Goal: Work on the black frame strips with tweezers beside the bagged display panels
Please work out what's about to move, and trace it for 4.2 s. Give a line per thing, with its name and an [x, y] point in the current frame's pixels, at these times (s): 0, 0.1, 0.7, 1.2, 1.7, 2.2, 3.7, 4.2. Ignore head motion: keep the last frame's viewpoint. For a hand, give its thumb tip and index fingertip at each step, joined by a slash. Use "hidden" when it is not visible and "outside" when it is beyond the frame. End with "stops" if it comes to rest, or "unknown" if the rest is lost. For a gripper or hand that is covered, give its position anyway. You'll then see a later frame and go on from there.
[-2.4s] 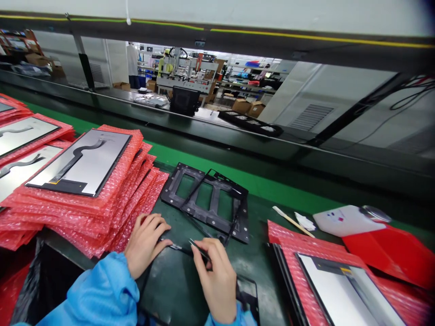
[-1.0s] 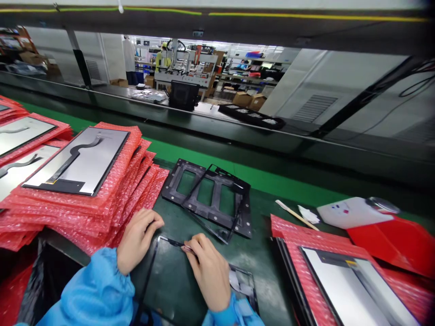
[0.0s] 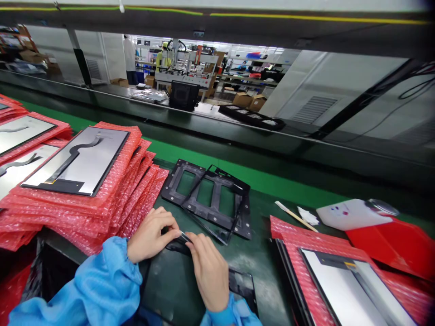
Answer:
thin black plastic bezel frame: [198, 288] [198, 289] [196, 289] [204, 295] [208, 264] stops
metal tweezers: [188, 240] [190, 239] [191, 238] [200, 255] [178, 270] [180, 269] stops
left hand: [179, 228]/[174, 234] [172, 217]/[168, 223] [162, 249]/[161, 241] [165, 252]/[167, 262] [171, 267]/[176, 250] [172, 265]/[178, 250] stops
right hand: [191, 243]/[186, 235] [193, 242]/[188, 236] [190, 240]/[188, 235] [211, 249]/[205, 254] [186, 278]/[175, 257] [187, 282]/[180, 265] [188, 275]/[183, 266] [186, 272]/[182, 269]

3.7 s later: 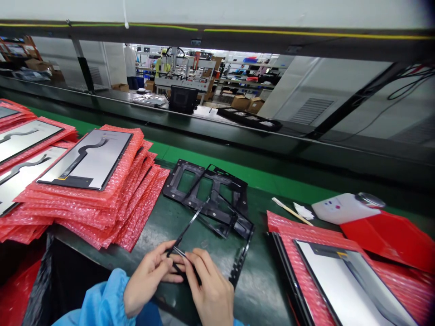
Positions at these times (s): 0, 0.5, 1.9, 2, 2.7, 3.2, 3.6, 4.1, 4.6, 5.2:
metal tweezers: [186, 259] [185, 258] [186, 255] [186, 255] [185, 256] [187, 251] [189, 250] [191, 254] stops
right hand: [190, 263]/[185, 255] [188, 261]/[184, 259] [189, 259]/[184, 261] [191, 258]/[186, 260] [189, 258]/[185, 261] [192, 255]/[187, 259] stops

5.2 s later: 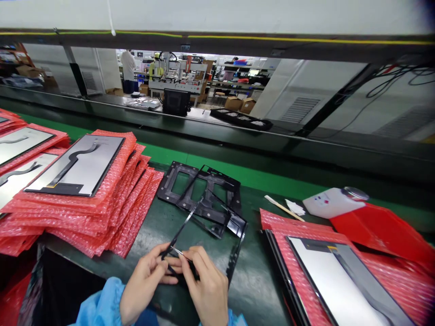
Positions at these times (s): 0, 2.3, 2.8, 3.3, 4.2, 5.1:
thin black plastic bezel frame: [205, 249] [201, 260] [206, 247] [201, 250] [196, 262] [195, 261]
metal tweezers: [183, 256] [232, 249] hidden hidden [189, 245] [187, 246]
left hand: [171, 255]/[175, 244] [162, 275]/[167, 254] [184, 241]/[187, 244] [181, 238]/[181, 243] [176, 227]/[175, 234] [180, 236]/[179, 226]
right hand: [185, 257]/[182, 258] [231, 253]/[230, 256] unknown

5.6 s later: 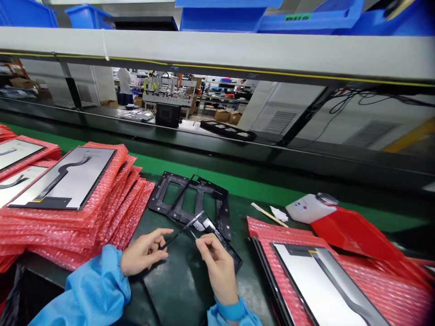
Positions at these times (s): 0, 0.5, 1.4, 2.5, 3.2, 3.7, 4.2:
thin black plastic bezel frame: [190, 270] [188, 282] [184, 284] [178, 284] [177, 281] [181, 283] [183, 283]
metal tweezers: [198, 240] [239, 234] [240, 236] [189, 248] [202, 240] [229, 234] [238, 234]
left hand: [167, 252]/[172, 230] [153, 262]/[158, 252] [152, 267]/[153, 252] [183, 230]/[180, 235] [175, 246]/[181, 237] stops
right hand: [199, 240]/[199, 246] [239, 237]/[236, 240] [241, 239]/[238, 241] [186, 246]/[187, 252] [201, 240]/[201, 246] [231, 235]/[230, 240] [240, 237]/[240, 241]

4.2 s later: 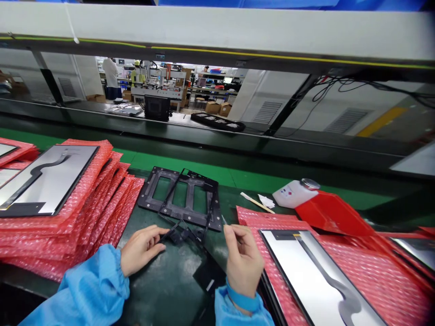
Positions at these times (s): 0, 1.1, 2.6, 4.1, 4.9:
metal tweezers: [226, 225] [179, 243] [184, 239] [183, 243] [190, 237]
left hand: [164, 245]/[170, 233] [163, 241]/[169, 234] [163, 240]/[165, 237] [157, 222]/[155, 228] [158, 229]/[160, 224]
right hand: [228, 228]/[228, 232] [178, 243]/[179, 245] [184, 239]/[185, 243] [181, 243]/[182, 242] [188, 236]/[188, 234]

